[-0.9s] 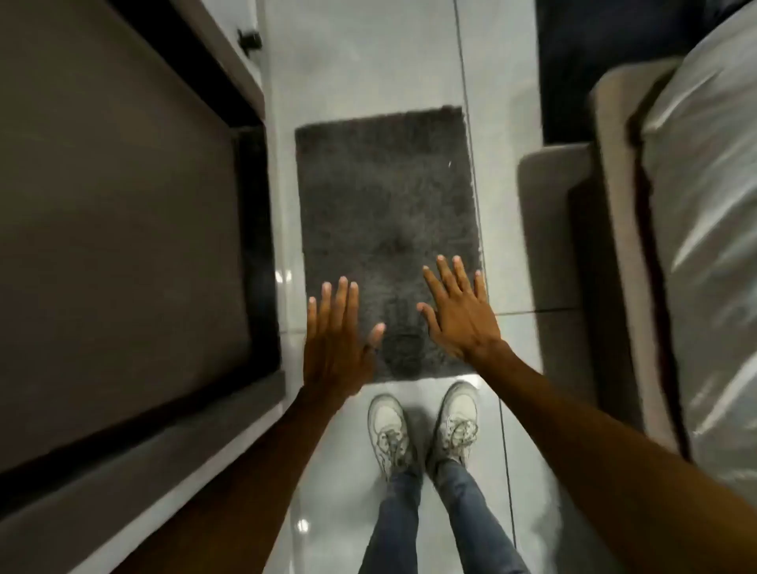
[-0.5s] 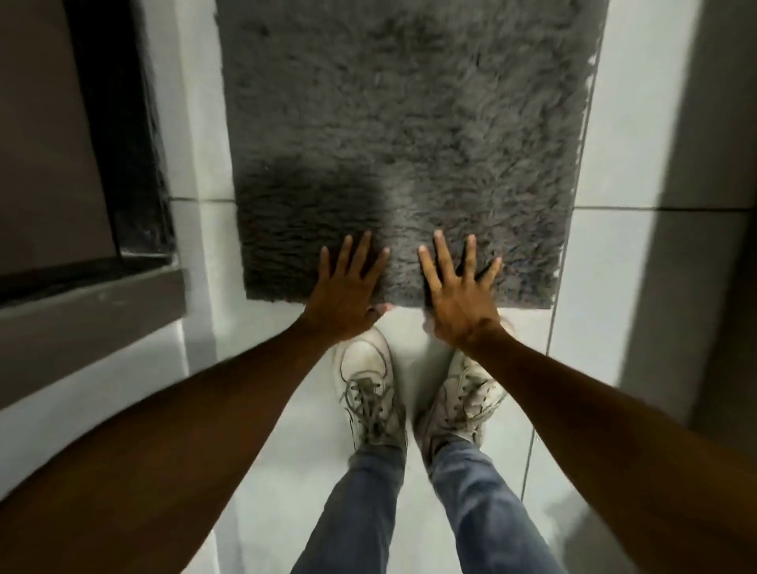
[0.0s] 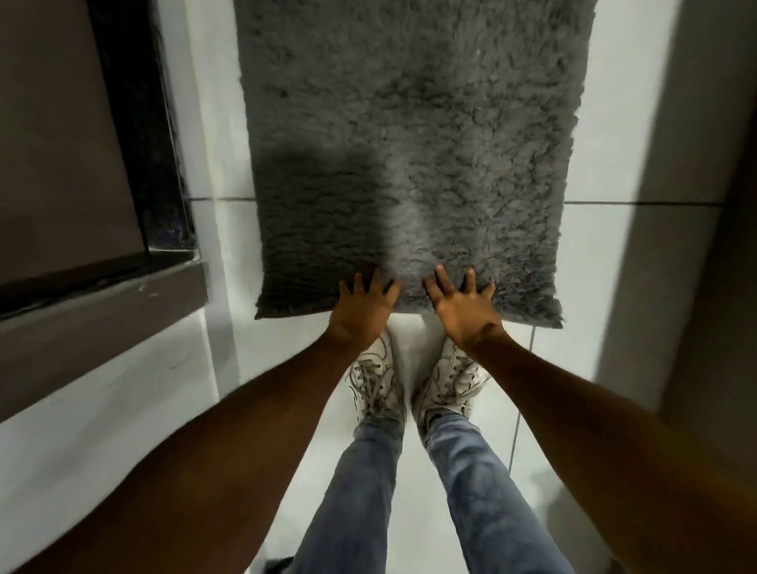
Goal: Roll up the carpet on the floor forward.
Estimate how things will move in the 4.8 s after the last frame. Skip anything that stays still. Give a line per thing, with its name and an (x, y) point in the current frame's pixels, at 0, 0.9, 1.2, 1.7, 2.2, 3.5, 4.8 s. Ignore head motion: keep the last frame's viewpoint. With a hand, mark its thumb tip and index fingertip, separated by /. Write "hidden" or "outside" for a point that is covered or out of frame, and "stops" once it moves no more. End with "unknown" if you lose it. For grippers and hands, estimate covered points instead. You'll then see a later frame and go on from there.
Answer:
gray shaggy carpet with cream backing: (412, 148) (415, 199) (416, 190) (418, 189) (422, 190) (444, 182) (452, 177)
left hand: (378, 308)/(392, 277) (371, 296)/(374, 269) (371, 265)/(364, 245) (399, 277)/(388, 236) (391, 280)/(389, 252) (413, 288)/(407, 245) (407, 270)/(415, 214)
right hand: (448, 308)/(428, 276) (469, 303)/(469, 276) (469, 272)/(475, 244) (420, 271)/(443, 224) (443, 293)/(450, 256) (460, 300)/(463, 254) (470, 301)/(465, 237)

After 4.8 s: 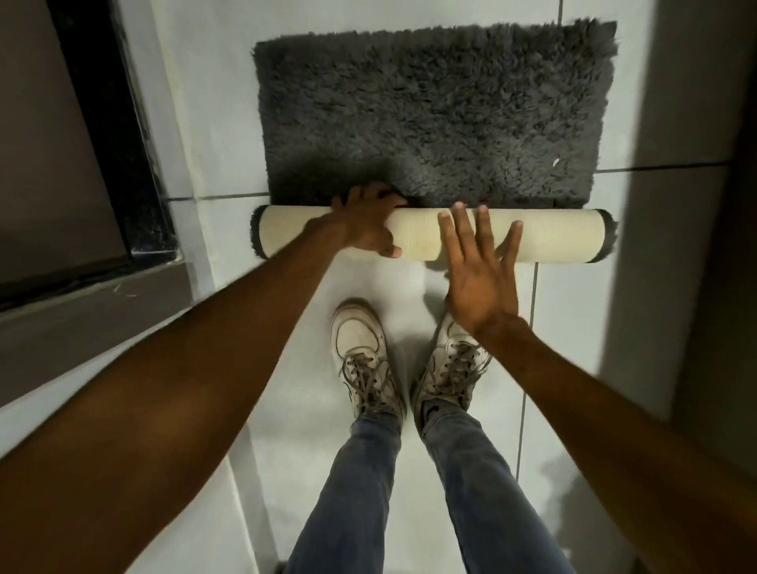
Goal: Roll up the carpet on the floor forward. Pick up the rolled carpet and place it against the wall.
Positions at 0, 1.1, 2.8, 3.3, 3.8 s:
gray shaggy carpet with cream backing: (433, 154) (439, 178) hidden hidden hidden
left hand: (395, 254)/(400, 196) (388, 233)/(397, 174) unknown
right hand: (461, 282)/(450, 214) (480, 250)/(465, 183) unknown

